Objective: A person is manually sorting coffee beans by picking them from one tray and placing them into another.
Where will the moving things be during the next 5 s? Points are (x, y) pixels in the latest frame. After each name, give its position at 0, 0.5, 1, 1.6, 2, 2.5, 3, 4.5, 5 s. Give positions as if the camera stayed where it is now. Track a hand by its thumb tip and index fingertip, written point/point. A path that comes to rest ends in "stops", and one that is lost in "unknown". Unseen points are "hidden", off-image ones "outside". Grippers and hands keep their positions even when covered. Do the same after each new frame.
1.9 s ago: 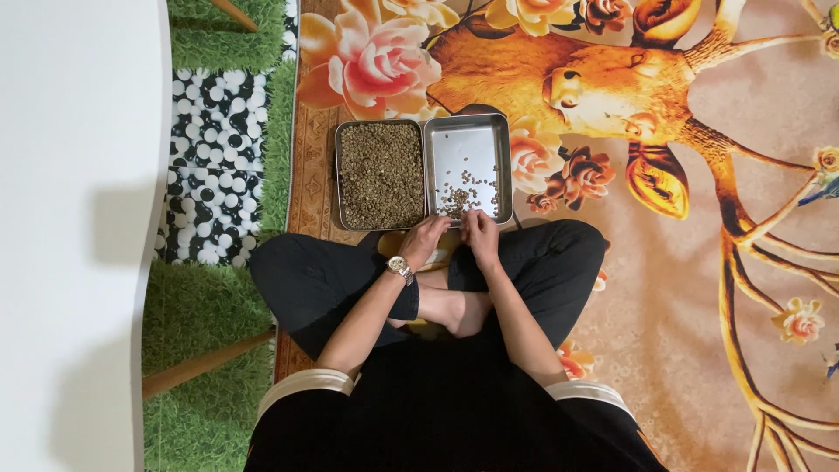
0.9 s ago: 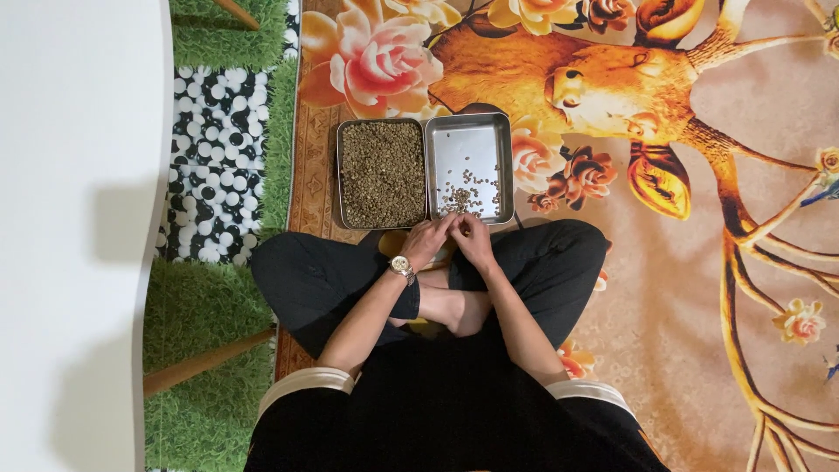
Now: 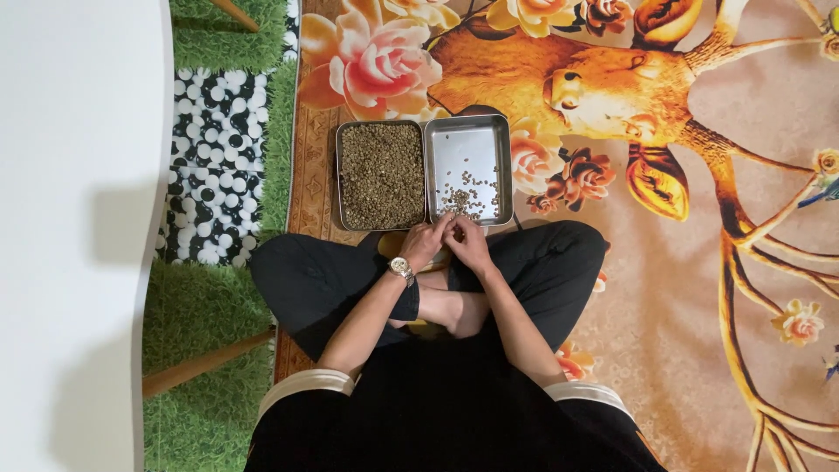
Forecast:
pinch of coffee beans: hidden hidden hidden hidden (386, 186) (389, 185) (388, 185) (444, 224) (444, 223)
left hand: (439, 237)/(451, 211) (436, 212)/(434, 196) (393, 189)/(385, 185) (393, 185)/(392, 186) (388, 184)/(390, 186) (388, 183)/(391, 183) (390, 183)/(391, 187) (441, 232)/(438, 228) (440, 233)/(439, 229)
right hand: (446, 232)/(447, 230) (464, 216)/(462, 217) (485, 203)/(479, 217) (478, 205)/(474, 218) (477, 205)/(473, 217) (475, 205)/(471, 216) (475, 204)/(471, 216) (448, 231)/(445, 229) (446, 230)/(444, 231)

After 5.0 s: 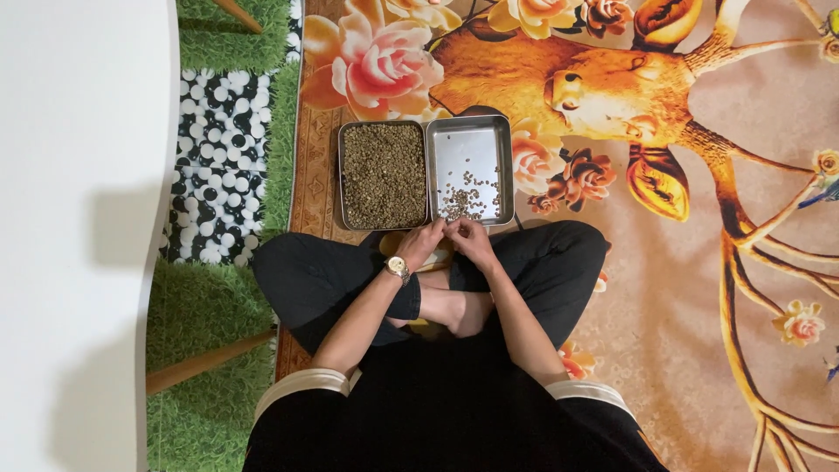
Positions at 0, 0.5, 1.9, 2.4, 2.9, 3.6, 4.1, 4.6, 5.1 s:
left hand: (442, 234)/(441, 230) (448, 231)/(441, 229) (448, 236)/(441, 233) (447, 238)/(442, 232) (449, 235)/(439, 233) (446, 237)/(438, 233) (447, 241)/(441, 235) (391, 189)/(384, 170) (387, 183)/(385, 185)
right hand: (448, 232)/(446, 232) (473, 210)/(473, 219) (471, 211)/(471, 219) (451, 233)/(447, 234) (461, 218)/(462, 224) (449, 234)/(445, 236) (449, 235)/(446, 235) (455, 226)/(448, 225) (453, 226)/(447, 223)

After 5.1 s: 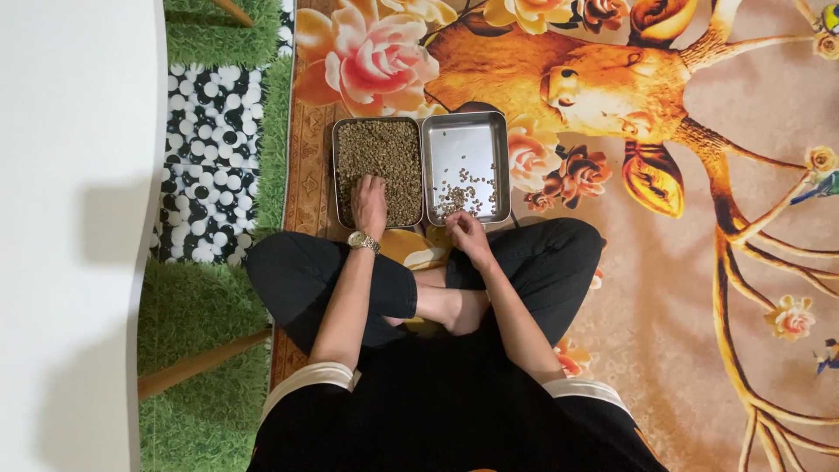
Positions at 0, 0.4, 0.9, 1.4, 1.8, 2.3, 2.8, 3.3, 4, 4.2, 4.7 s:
pinch of coffee beans: hidden hidden hidden (386, 184) (441, 216) (446, 217) (445, 219) (448, 219) (450, 217) (447, 219) hidden
left hand: (384, 180)/(383, 183) (389, 182)/(387, 180) (391, 183)/(391, 180) (399, 185)/(400, 183) (443, 222)/(446, 220) (441, 227)/(448, 219) (441, 225)/(445, 221) (444, 226)/(446, 217) (442, 236)/(450, 211) (446, 231)/(448, 208) (396, 188)/(387, 168)
right hand: (451, 223)/(444, 220) (452, 223)/(445, 221) (451, 224)/(445, 222) (451, 224)/(445, 222) (449, 219)/(443, 216) (446, 225)/(442, 220) (445, 226)/(445, 224) (459, 216)/(457, 218) (444, 225)/(444, 227) (449, 228)/(445, 228) (468, 211)/(466, 211)

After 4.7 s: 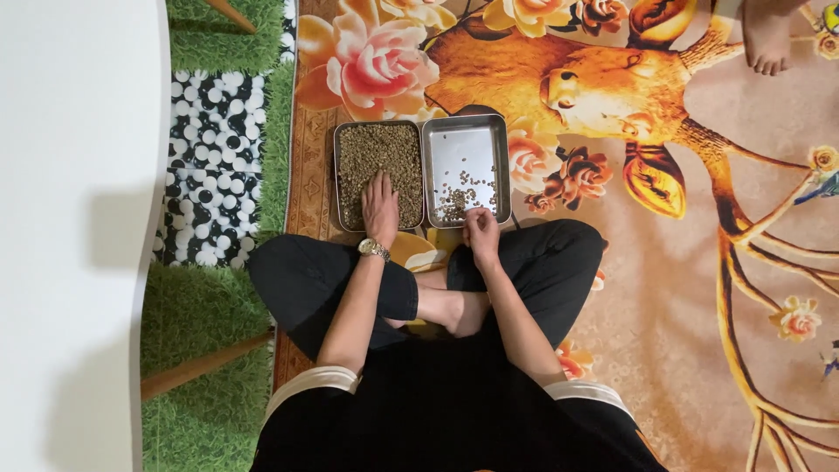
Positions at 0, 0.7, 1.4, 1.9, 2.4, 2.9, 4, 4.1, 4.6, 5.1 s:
pinch of coffee beans: hidden hidden (387, 186) (424, 201) (448, 216) (447, 216) (457, 218) (459, 221) (464, 232) (465, 270)
left hand: (398, 190)/(388, 171) (397, 186)/(396, 185) (397, 185)/(399, 184) (427, 205)/(433, 202) (442, 224)/(452, 220) (443, 223)/(451, 220) (456, 215)/(459, 232) (458, 220)/(461, 234) (465, 251)/(467, 239) (460, 279)/(467, 252)
right hand: (469, 213)/(468, 214) (467, 216)/(466, 212) (466, 214)/(465, 211) (458, 213)/(454, 211) (447, 220)/(444, 219) (450, 218)/(444, 218) (457, 218)/(456, 221) (458, 220)/(456, 223) (458, 236)/(456, 239) (463, 280)/(459, 283)

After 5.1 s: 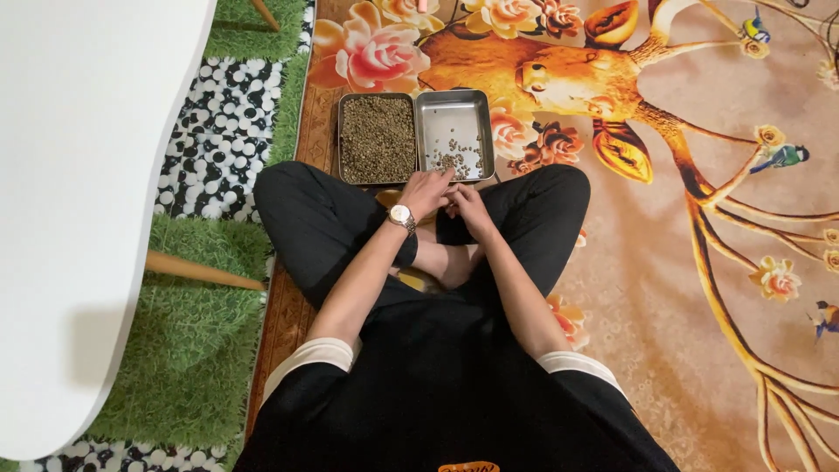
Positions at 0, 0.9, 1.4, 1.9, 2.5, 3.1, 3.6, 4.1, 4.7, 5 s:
pinch of coffee beans: hidden hidden hidden hidden (374, 135) (396, 143) (434, 164) (438, 163) (451, 157) (446, 163)
left hand: (446, 197)/(451, 170) (428, 190)/(428, 173) (354, 147)/(356, 130) (373, 153)/(378, 141) (375, 144)/(373, 146) (398, 149)/(395, 152) (428, 168)/(435, 163) (435, 169)/(434, 165) (433, 157)/(445, 137) (434, 168)/(456, 139)
right hand: (449, 191)/(445, 195) (451, 178)/(454, 170) (455, 168)/(457, 162) (453, 165)/(454, 160) (457, 160)/(458, 159) (454, 168)/(454, 168) (436, 162)/(433, 163) (439, 166)/(438, 158) (450, 161)/(455, 156) (437, 170)/(440, 170)

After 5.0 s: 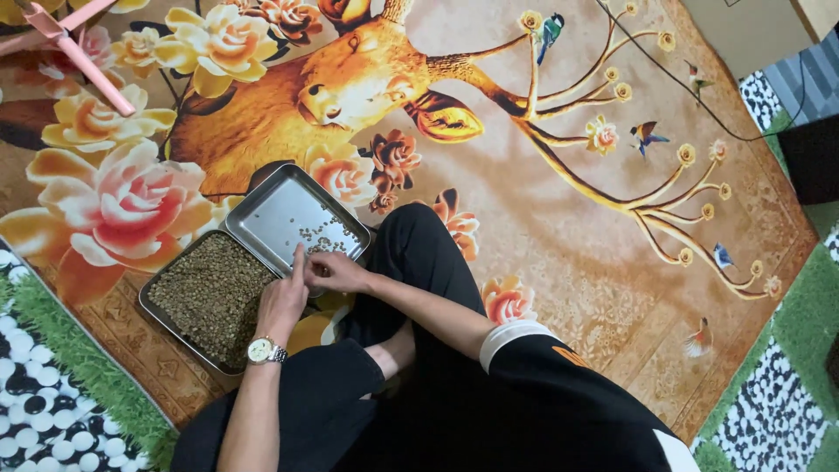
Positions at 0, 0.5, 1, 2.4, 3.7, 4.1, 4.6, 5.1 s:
pinch of coffee beans: hidden hidden hidden (241, 286) (269, 283) (288, 275) (270, 282) (309, 262)
left hand: (303, 285)/(300, 243) (268, 290)/(248, 279) (231, 312)/(237, 318) (259, 285)/(246, 282) (277, 294)/(274, 295) (276, 291)/(269, 276) (273, 299)/(267, 265) (262, 289)/(235, 283)
right hand: (306, 281)/(309, 277) (307, 267)/(309, 265) (319, 270)/(318, 270) (311, 269)/(320, 268) (270, 288)/(281, 288) (290, 274)/(294, 271) (271, 293)/(282, 290) (309, 264)/(312, 255)

